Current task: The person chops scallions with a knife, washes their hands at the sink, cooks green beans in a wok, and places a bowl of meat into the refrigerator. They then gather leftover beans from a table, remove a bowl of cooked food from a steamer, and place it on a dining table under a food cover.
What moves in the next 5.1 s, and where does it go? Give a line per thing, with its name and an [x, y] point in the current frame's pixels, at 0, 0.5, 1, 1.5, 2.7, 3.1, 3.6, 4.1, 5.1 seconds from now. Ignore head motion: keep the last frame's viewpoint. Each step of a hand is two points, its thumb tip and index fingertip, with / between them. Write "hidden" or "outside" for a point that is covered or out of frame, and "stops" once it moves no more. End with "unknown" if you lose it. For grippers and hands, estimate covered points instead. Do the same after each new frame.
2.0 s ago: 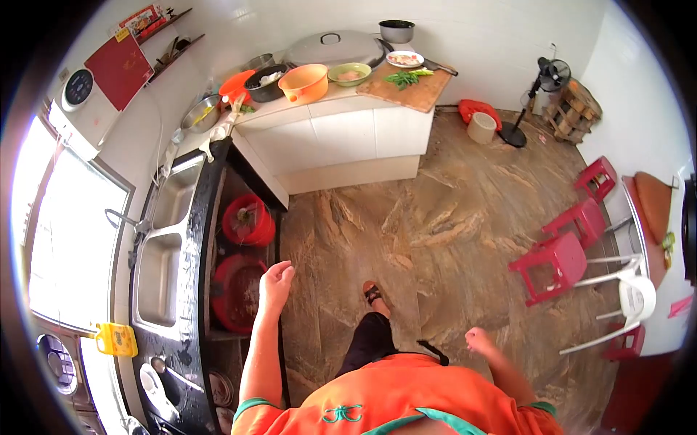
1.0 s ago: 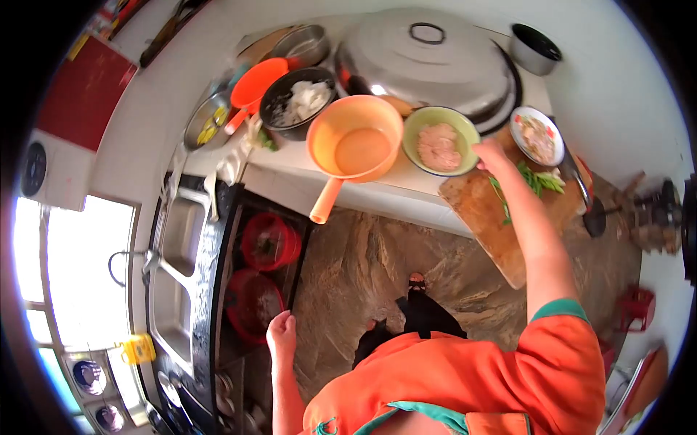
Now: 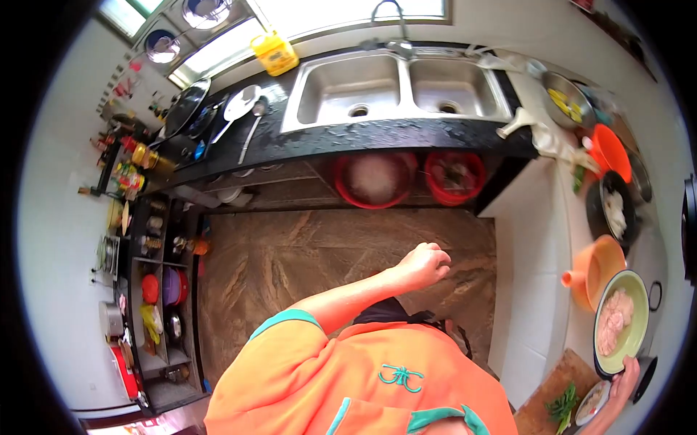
green enamel bowl: [621, 323] [443, 129] [343, 78] [336, 59] [342, 50] [345, 55] [349, 55] [352, 59] hidden
strip of raw pink meat: [615, 321] [435, 134] [339, 84] [334, 68] [338, 64] [334, 56] [330, 38] [333, 28] hidden
left hand: [443, 269]/[444, 260] [273, 193]/[274, 191] [262, 121]/[261, 120] [322, 60]/[326, 57] [328, 47]/[329, 45] [325, 29]/[328, 23] [319, 6]/[317, 3] outside unknown
right hand: [627, 356]/[625, 355] [474, 145]/[471, 144] [364, 74]/[363, 78] [352, 49]/[353, 54] [355, 38]/[356, 43] [361, 45]/[363, 50] [363, 45]/[366, 50] [366, 48]/[371, 51] unknown

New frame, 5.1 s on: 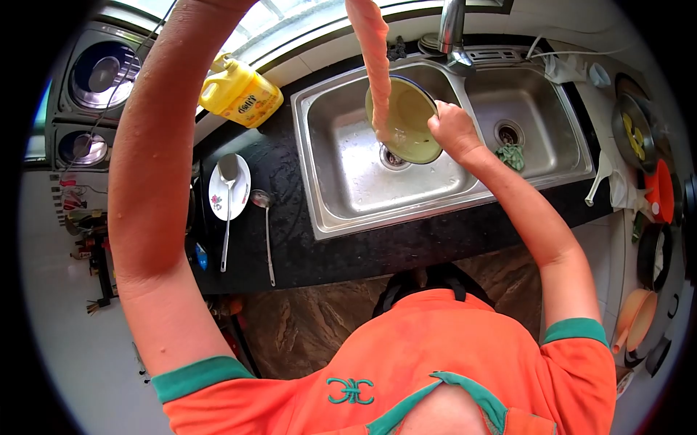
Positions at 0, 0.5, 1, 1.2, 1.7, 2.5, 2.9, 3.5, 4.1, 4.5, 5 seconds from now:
green enamel bowl: hidden hidden [418, 135] [416, 140] [440, 151] [562, 188] [562, 186] [563, 188] [563, 188] [565, 172] [574, 174]
strip of raw pink meat: hidden hidden [414, 43] [420, 56] [438, 151] [561, 188] [559, 186] [559, 187] [558, 186] [557, 172] [569, 171]

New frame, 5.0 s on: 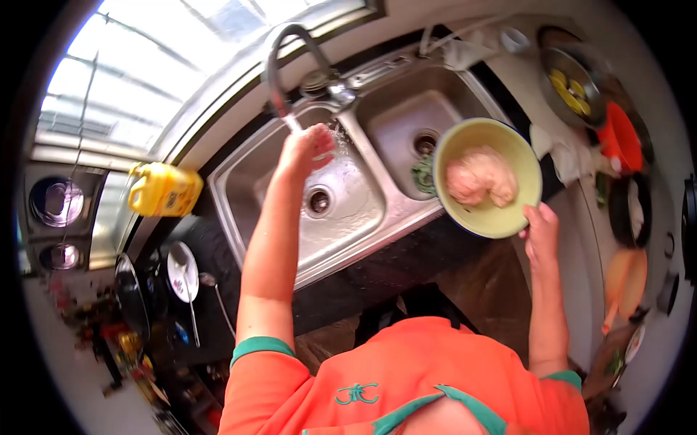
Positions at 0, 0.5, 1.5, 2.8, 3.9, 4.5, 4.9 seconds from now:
green enamel bowl: [488, 178] [492, 188] outside outside outside outside outside
strip of raw pink meat: [480, 177] [488, 185] outside outside outside outside outside
left hand: [320, 127]/[324, 132] [323, 106]/[331, 108] outside outside outside outside outside
right hand: [525, 204]/[521, 204] [530, 216]/[525, 216] outside outside outside outside outside

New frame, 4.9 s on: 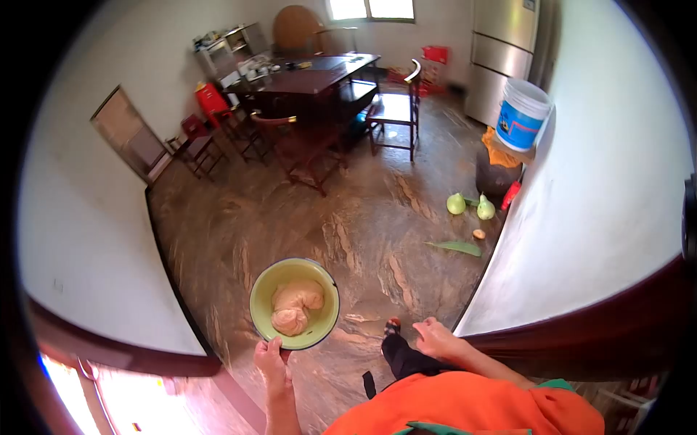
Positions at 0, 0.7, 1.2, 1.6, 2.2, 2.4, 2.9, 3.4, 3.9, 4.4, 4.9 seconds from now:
green enamel bowl: [294, 303] [332, 102] [378, 51] [402, 36] [425, 30] [432, 27] [445, 20] [470, 15] [494, 8] stops
strip of raw pink meat: [296, 306] [333, 104] [380, 54] [404, 39] [426, 31] [433, 28] [445, 21] [469, 16] [494, 8] hidden hidden
steel upper refrigerator door: [504, 22] [504, 22] [504, 22] [504, 22] [501, 19] [505, 22] [503, 17] [517, 19] [536, 36] stops
left hand: [276, 338]/[274, 344] [312, 111]/[310, 112] [365, 54]/[365, 55] [394, 38]/[394, 38] [418, 31]/[417, 30] [424, 27]/[424, 27] [437, 20]/[436, 20] [461, 12]/[462, 14] [487, 5]/[488, 6] [492, 4]/[492, 4] [497, 8]/[498, 9]
right hand: [421, 339]/[416, 325] [432, 179]/[433, 181] [455, 115]/[456, 119] [463, 41]/[463, 40] [470, 16]/[469, 14] [471, 15]/[471, 14] [467, 14]/[468, 14] [488, 13]/[495, 12] [522, 32]/[528, 33] [525, 38]/[529, 36] [513, 23]/[519, 24]

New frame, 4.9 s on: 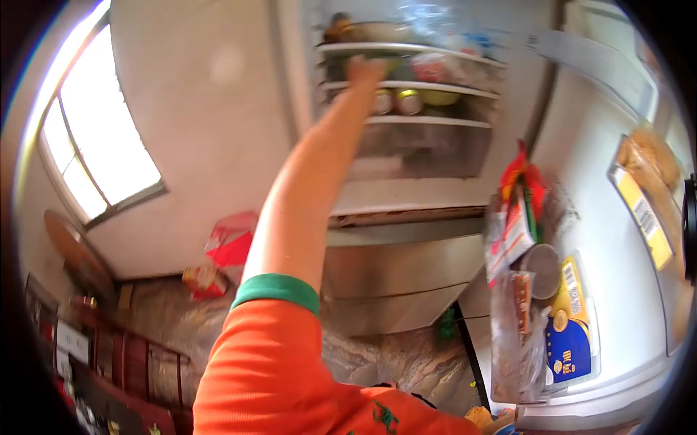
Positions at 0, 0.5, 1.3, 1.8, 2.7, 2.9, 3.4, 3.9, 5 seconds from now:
steel upper refrigerator door: [594, 234] [538, 362] [390, 203] hidden hidden hidden hidden hidden hidden
left hand: [386, 71]/[383, 69] [246, 368]/[247, 358] outside unknown

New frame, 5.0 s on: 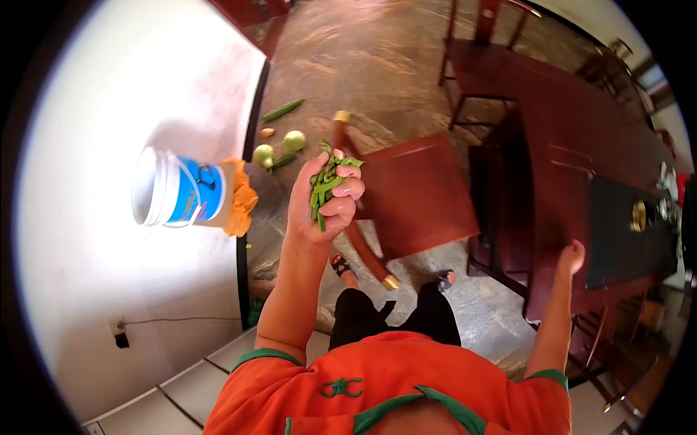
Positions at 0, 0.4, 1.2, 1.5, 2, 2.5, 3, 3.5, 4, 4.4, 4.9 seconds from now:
bunch of green beans: [329, 185] [188, 191] [206, 41] [225, 5] outside outside outside [144, 39] [114, 89] [100, 127] [82, 189]
few small green bean pieces: hidden hidden [265, 27] outside outside outside outside [170, 27] [141, 66] [107, 123] [102, 153]
left hand: [322, 157]/[334, 154] [175, 172]/[179, 170] [200, 28]/[202, 25] outside outside outside outside [139, 39]/[139, 38] [110, 90]/[109, 89] [96, 130]/[95, 129] [80, 189]/[80, 188]
right hand: [568, 244]/[570, 237] [440, 153]/[441, 137] [265, 18]/[260, 21] outside outside outside outside [166, 29]/[166, 30] [138, 69]/[138, 70] [106, 124]/[105, 125] [101, 153]/[101, 156]

